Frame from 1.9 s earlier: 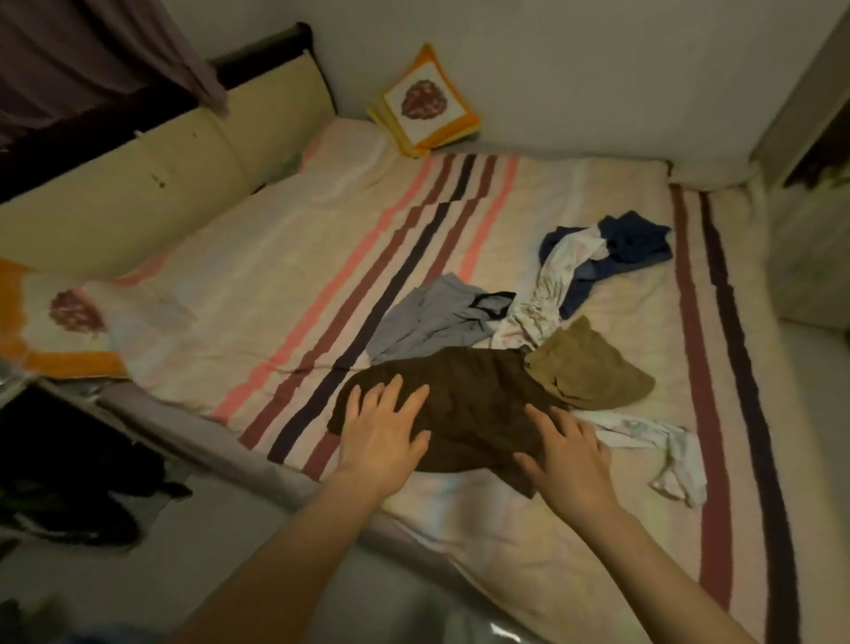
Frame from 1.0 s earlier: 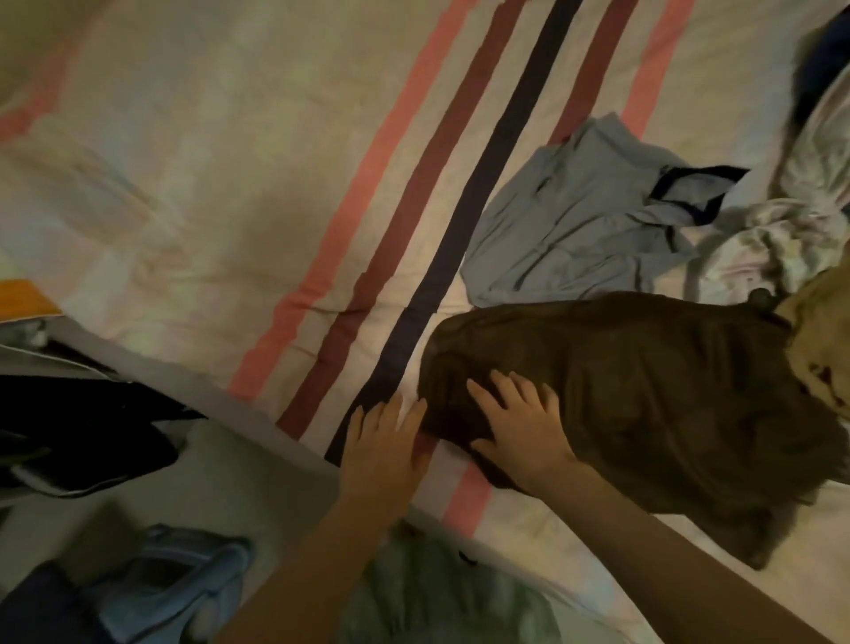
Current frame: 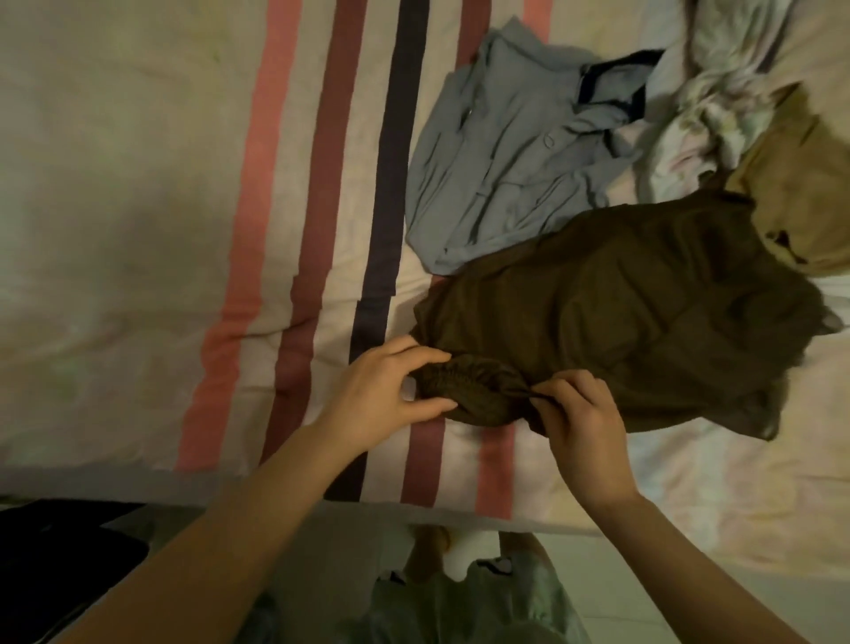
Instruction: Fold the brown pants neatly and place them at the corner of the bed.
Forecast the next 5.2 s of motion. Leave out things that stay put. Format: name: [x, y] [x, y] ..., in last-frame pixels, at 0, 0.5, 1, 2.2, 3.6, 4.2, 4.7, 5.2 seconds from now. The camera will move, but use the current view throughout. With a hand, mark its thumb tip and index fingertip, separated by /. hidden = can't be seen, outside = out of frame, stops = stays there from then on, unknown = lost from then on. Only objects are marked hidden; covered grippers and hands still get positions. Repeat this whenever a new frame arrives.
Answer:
dark brown pants: [624, 319] [706, 314] outside hidden hidden hidden hidden hidden
left hand: [454, 403]/[451, 354] [632, 308]/[615, 234] unknown
right hand: [538, 400]/[536, 393] [766, 329]/[769, 329] unknown

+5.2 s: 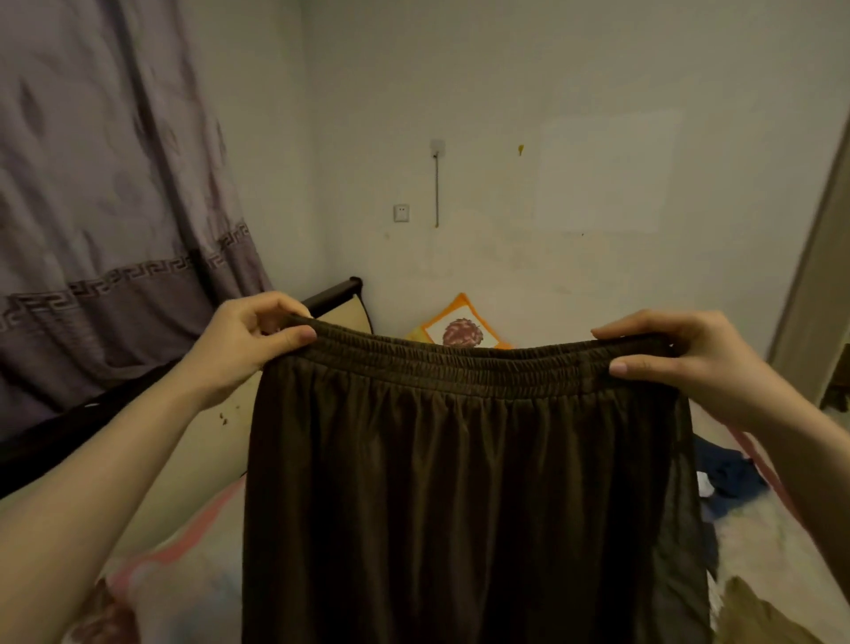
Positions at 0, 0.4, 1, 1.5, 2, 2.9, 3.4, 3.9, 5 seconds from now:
dark brown pants: [471, 505] [433, 485] [447, 502] [450, 527] [456, 576] [438, 581] [466, 544] [480, 566] [488, 578]
left hand: [316, 334]/[317, 327] [313, 374]/[317, 355] [389, 444]/[386, 437] [415, 453]/[411, 449] [423, 485]/[418, 480] [403, 517]/[401, 509] [458, 502]/[459, 501] [505, 530]/[506, 528] [527, 532]/[523, 524]
right hand: [613, 370]/[594, 338] [534, 387]/[523, 363] [498, 456]/[495, 442] [494, 467]/[493, 462] [496, 496]/[497, 492] [413, 492]/[410, 478] [463, 484]/[459, 478] [511, 504]/[504, 501] [512, 505]/[508, 499]

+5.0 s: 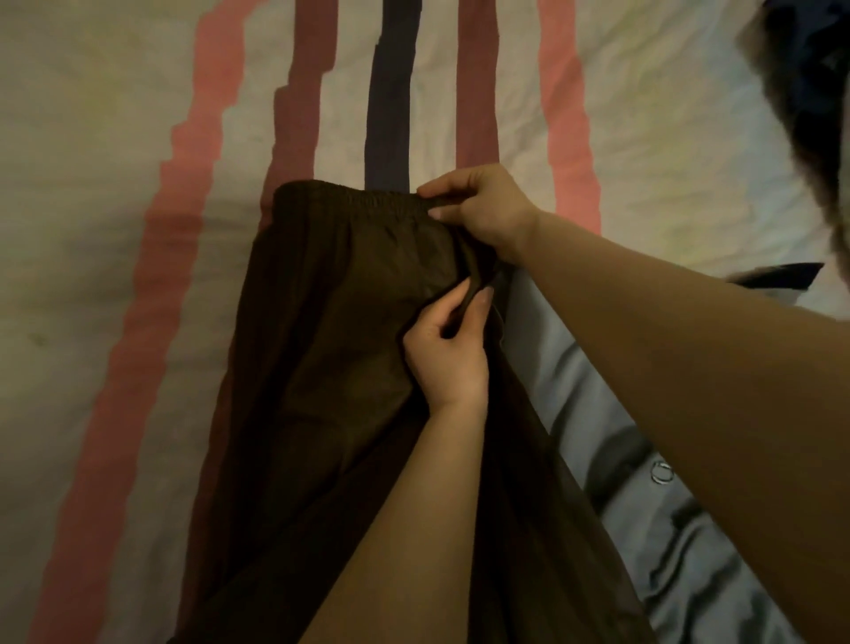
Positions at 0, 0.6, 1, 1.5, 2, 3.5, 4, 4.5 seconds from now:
dark brown pants: [379, 438] outside outside outside outside outside outside outside
left hand: [485, 293]/[474, 273] [237, 592]/[192, 504] outside outside outside outside outside outside
right hand: [434, 214]/[421, 193] [240, 518]/[234, 438] outside/[114, 601] outside outside outside outside outside

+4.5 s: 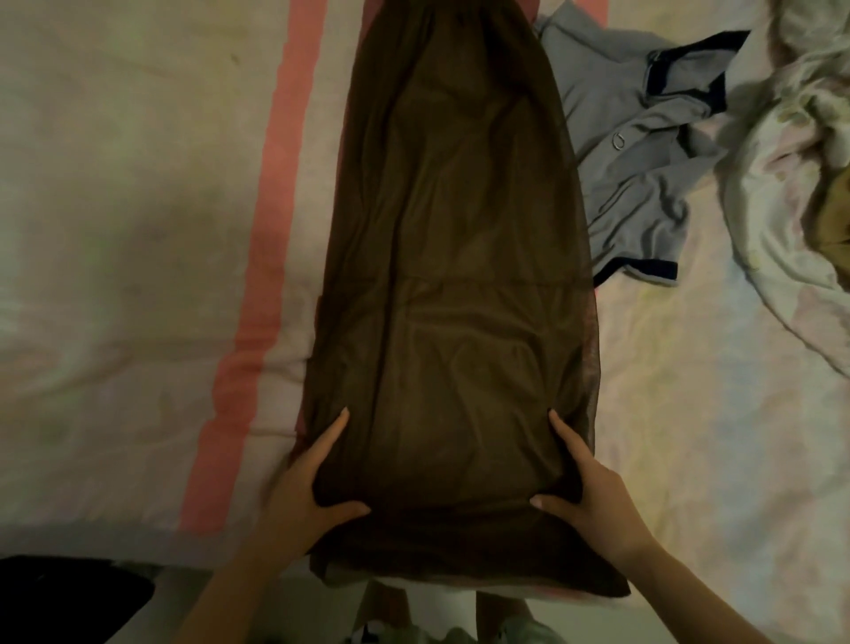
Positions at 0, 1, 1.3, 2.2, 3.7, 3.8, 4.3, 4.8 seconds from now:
dark brown pants: [458, 292] [456, 212] [466, 202] [510, 179] [513, 270] [515, 276] [533, 279] [552, 282]
left hand: [377, 503]/[345, 405] [362, 245]/[314, 194] [386, 254]/[333, 199] [572, 234]/[548, 182] [445, 360]/[432, 332] [430, 398]/[417, 362] [572, 453]/[541, 386] [578, 457]/[587, 405]
right hand: [523, 493]/[549, 407] [348, 20]/outside [345, 55]/[369, 16] outside [481, 295]/[471, 255] [479, 323]/[471, 285] [596, 390]/[577, 359] [594, 446]/[586, 411]

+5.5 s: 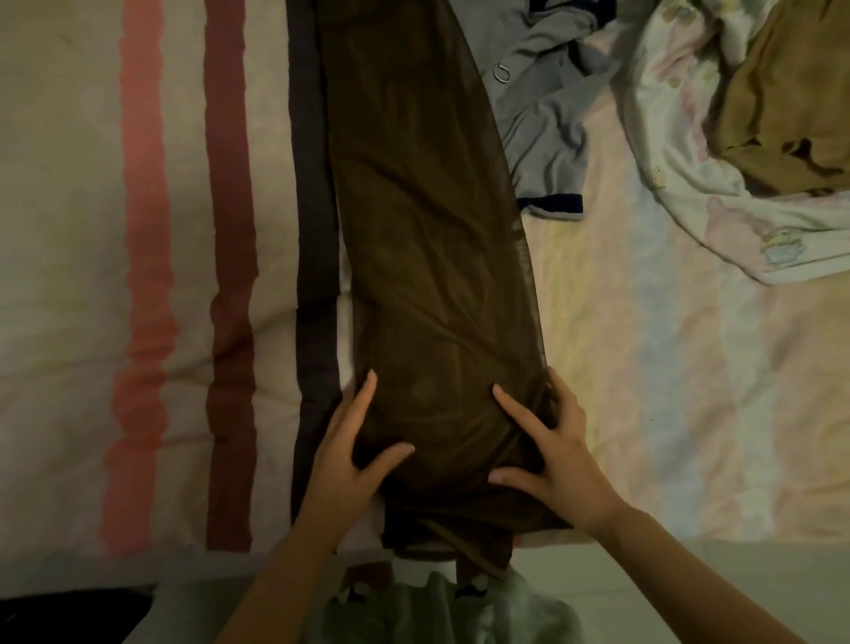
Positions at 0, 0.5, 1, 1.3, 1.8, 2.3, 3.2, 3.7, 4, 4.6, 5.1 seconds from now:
dark brown pants: [436, 259] [434, 272] [433, 271] [432, 273] [425, 254] [419, 249] [423, 170] [404, 121] [398, 127] [431, 246] [427, 222]
left hand: [418, 442]/[379, 371] [429, 469]/[360, 369] [431, 536]/[369, 424] [437, 462]/[390, 376] [394, 441]/[395, 378] [383, 384]/[346, 299] outside outside outside [399, 146]/[400, 105] [393, 106]/[366, 21]
right hand: [487, 472]/[499, 385] [493, 460]/[499, 384] [505, 479]/[501, 406] [483, 457]/[492, 379] [523, 423]/[502, 377] [499, 355]/[501, 287] outside outside outside [415, 145]/[418, 135] [392, 72]/[404, 21]

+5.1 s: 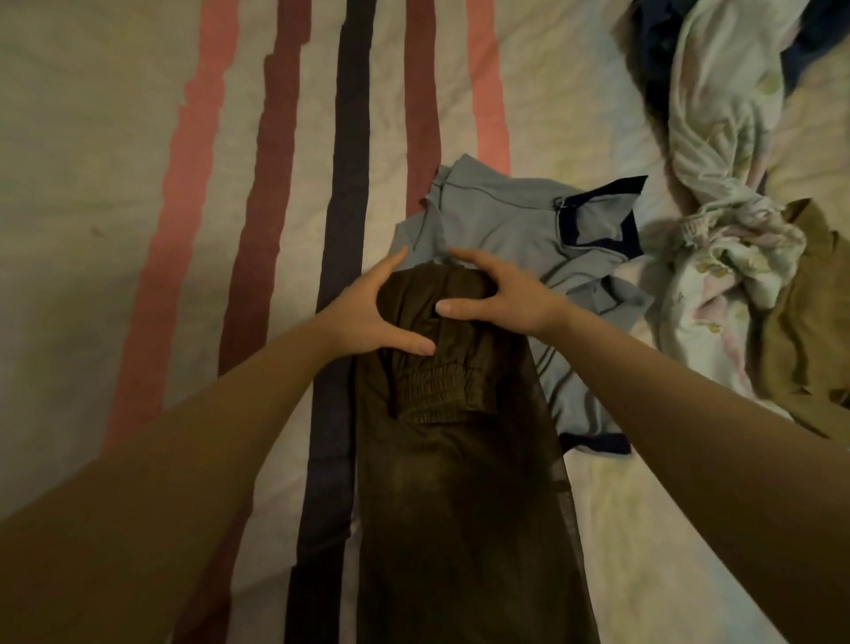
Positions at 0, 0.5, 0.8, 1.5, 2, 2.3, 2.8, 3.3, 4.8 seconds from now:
dark brown pants: [462, 465] [467, 543] outside outside outside outside outside outside outside
left hand: [436, 349]/[406, 247] [449, 399]/[440, 337] [470, 555]/[463, 478] [457, 619]/[445, 518] [482, 637]/[445, 498] [444, 523]/[406, 415] outside/[441, 626] outside outside
right hand: [434, 308]/[444, 252] [466, 416]/[466, 304] [498, 544]/[485, 463] [466, 624]/[472, 503] [492, 623]/[494, 484] [478, 555]/[469, 416] outside/[526, 580] outside outside

